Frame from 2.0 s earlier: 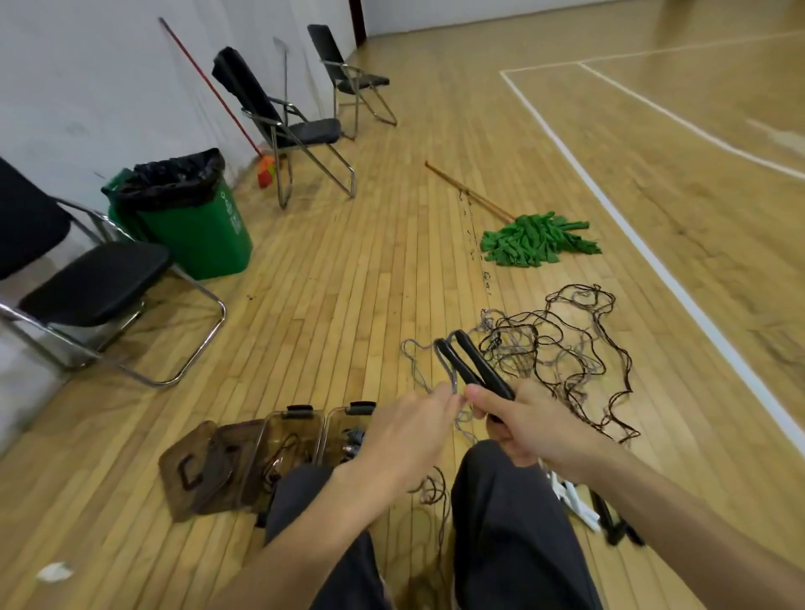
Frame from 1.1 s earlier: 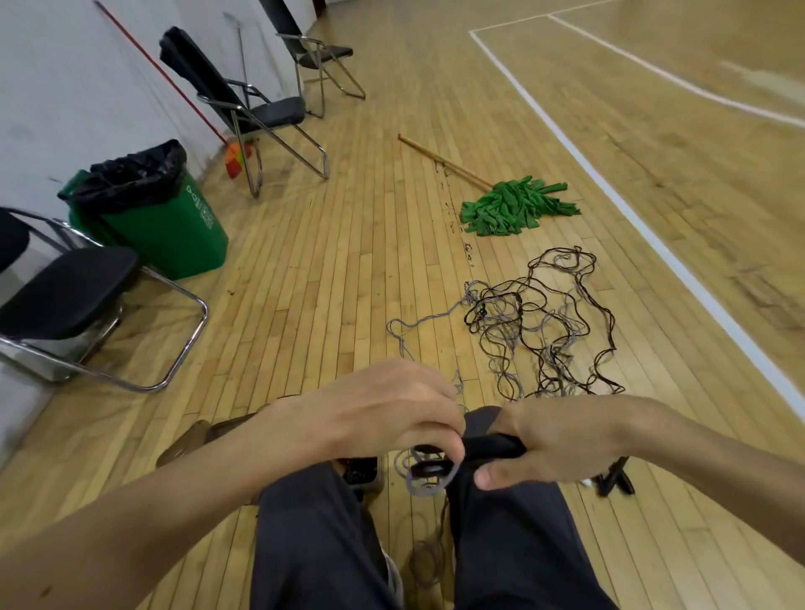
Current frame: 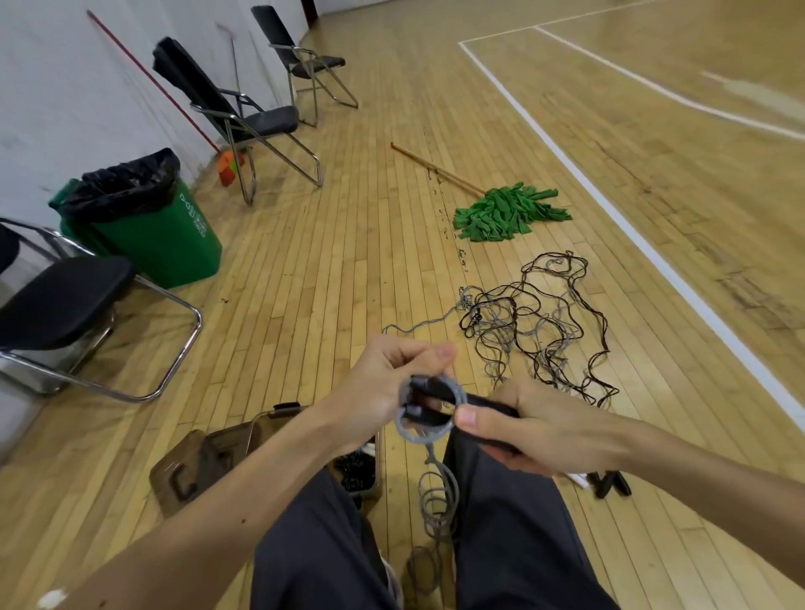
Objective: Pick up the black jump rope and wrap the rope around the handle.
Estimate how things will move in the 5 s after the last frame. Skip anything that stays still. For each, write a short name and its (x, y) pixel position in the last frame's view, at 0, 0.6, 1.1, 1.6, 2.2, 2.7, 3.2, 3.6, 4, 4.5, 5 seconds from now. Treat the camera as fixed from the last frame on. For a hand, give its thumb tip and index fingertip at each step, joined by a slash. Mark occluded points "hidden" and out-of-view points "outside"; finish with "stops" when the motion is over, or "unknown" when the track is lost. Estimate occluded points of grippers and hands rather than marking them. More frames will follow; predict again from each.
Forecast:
jump rope with black handles and gray cord: (459, 413) (487, 320) (447, 406) (442, 440) (444, 366) (455, 331) (458, 393) (457, 433) (446, 456) (438, 432) (447, 365)
left hand: (460, 349)/(446, 398) (483, 388)/(456, 418) (435, 383)/(420, 387) (429, 364)/(429, 380) (423, 362)/(428, 382) (436, 353)/(444, 397) (440, 429)/(418, 439) (448, 437)/(424, 433) (457, 443)/(446, 432) (452, 392)/(451, 403) (435, 350)/(445, 359)
right hand: (450, 414)/(504, 460) (486, 310)/(514, 363) (425, 395)/(492, 434) (424, 422)/(494, 463) (427, 407)/(483, 425) (452, 366)/(485, 369) (461, 416)/(485, 410) (458, 459)/(486, 453) (450, 482)/(490, 473) (428, 453)/(490, 463) (441, 397)/(477, 413)

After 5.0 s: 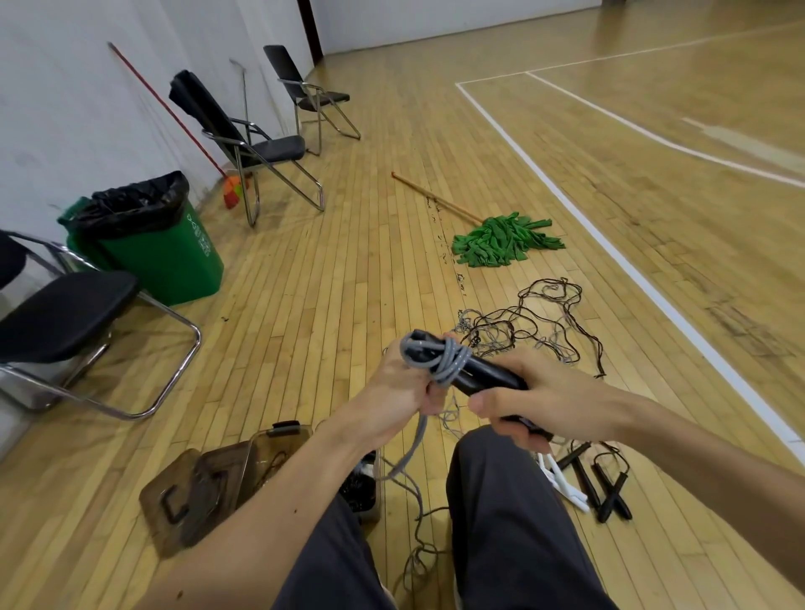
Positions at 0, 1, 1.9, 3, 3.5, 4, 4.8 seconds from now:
jump rope with black handles and gray cord: (465, 370) (461, 372) (427, 458) (445, 286) (438, 355) (421, 406) (394, 317)
left hand: (452, 357)/(462, 366) (448, 400)/(432, 405) (428, 415)/(436, 413) (411, 338)/(427, 379) (425, 380)/(403, 379) (425, 372)/(411, 368) (367, 295)/(420, 326)
right hand: (462, 397)/(496, 413) (466, 394)/(481, 399) (433, 483)/(468, 488) (445, 320)/(451, 320) (449, 374)/(457, 376) (439, 430)/(449, 425) (437, 439)/(406, 399)

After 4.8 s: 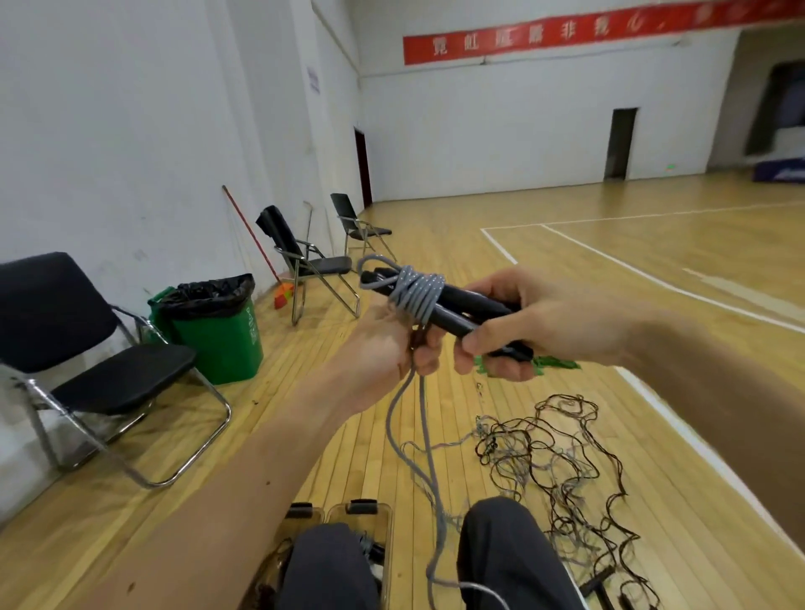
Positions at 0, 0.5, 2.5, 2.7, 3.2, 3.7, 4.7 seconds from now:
jump rope with black handles and gray cord: (440, 306) (509, 209) outside outside outside (521, 80) (381, 51)
left hand: (425, 304)/(451, 317) (497, 275)/(515, 281) outside outside outside/(508, 83) outside/(430, 49) (355, 100)/(382, 68)
right hand: (458, 350)/(444, 340) (513, 252)/(518, 243) unknown

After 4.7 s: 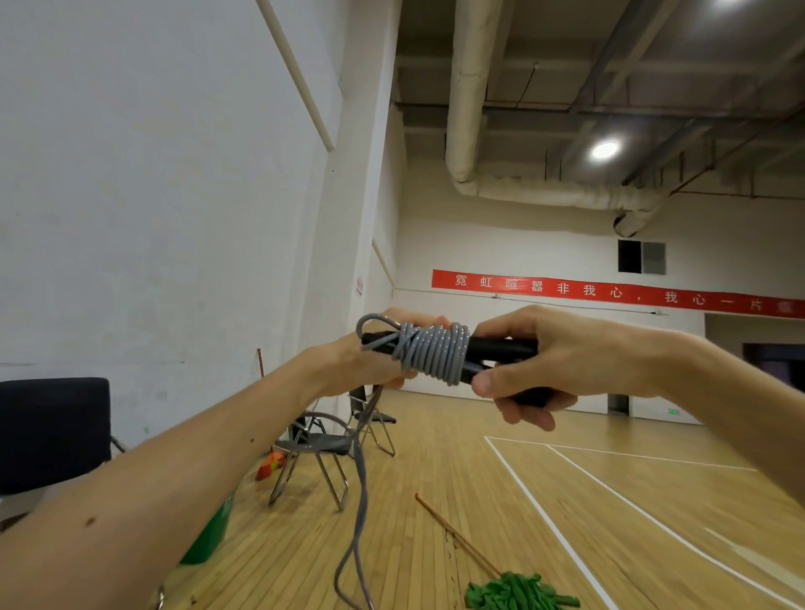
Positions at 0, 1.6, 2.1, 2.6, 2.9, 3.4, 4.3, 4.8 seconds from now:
jump rope with black handles and gray cord: (450, 356) (480, 390) (455, 407) (461, 318) (495, 306) (509, 345) (454, 430) (440, 417)
left hand: (427, 360)/(447, 356) (480, 364)/(451, 374) (487, 353)/(413, 366) (468, 336)/(454, 397) (478, 383)/(462, 415) (482, 399)/(450, 429) (474, 373)/(438, 358) (461, 356)/(430, 385)
right hand: (468, 386)/(461, 381) (495, 408)/(503, 407) (495, 445)/(484, 434) (478, 365)/(476, 362) (504, 335)/(504, 332) (515, 369)/(526, 367) (449, 452)/(491, 456) (457, 426)/(475, 448)

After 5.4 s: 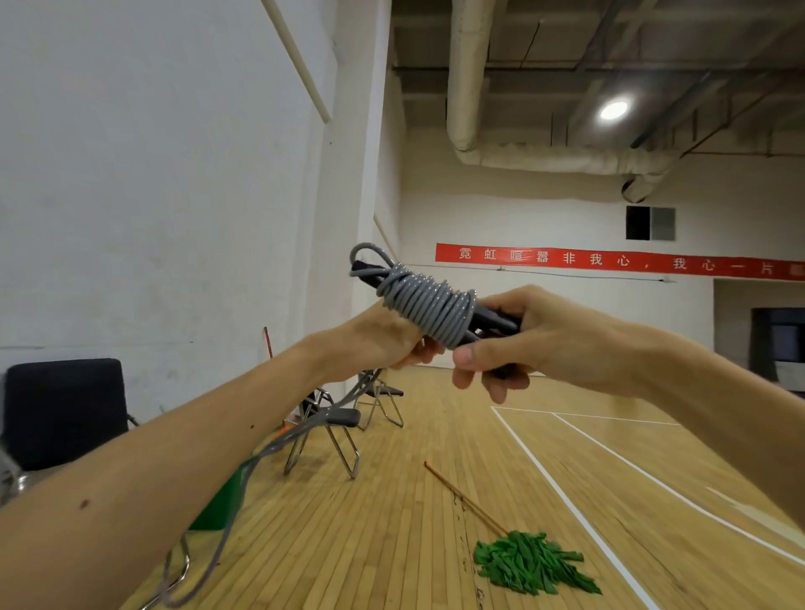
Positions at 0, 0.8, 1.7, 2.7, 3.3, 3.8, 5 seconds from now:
jump rope with black handles and gray cord: (438, 311) (492, 315) (498, 305) (461, 420) (458, 352) (498, 306) (454, 408)
left hand: (438, 331)/(436, 347) (488, 317)/(474, 349) (465, 349)/(454, 365) (487, 405)/(437, 352) (477, 338)/(447, 370) (482, 368)/(455, 394) (486, 387)/(447, 366)
right hand: (460, 357)/(446, 354) (465, 377)/(467, 356) (489, 352)/(492, 349) (503, 453)/(495, 451) (454, 404)/(476, 399) (475, 330)/(503, 342) (428, 417)/(466, 440)

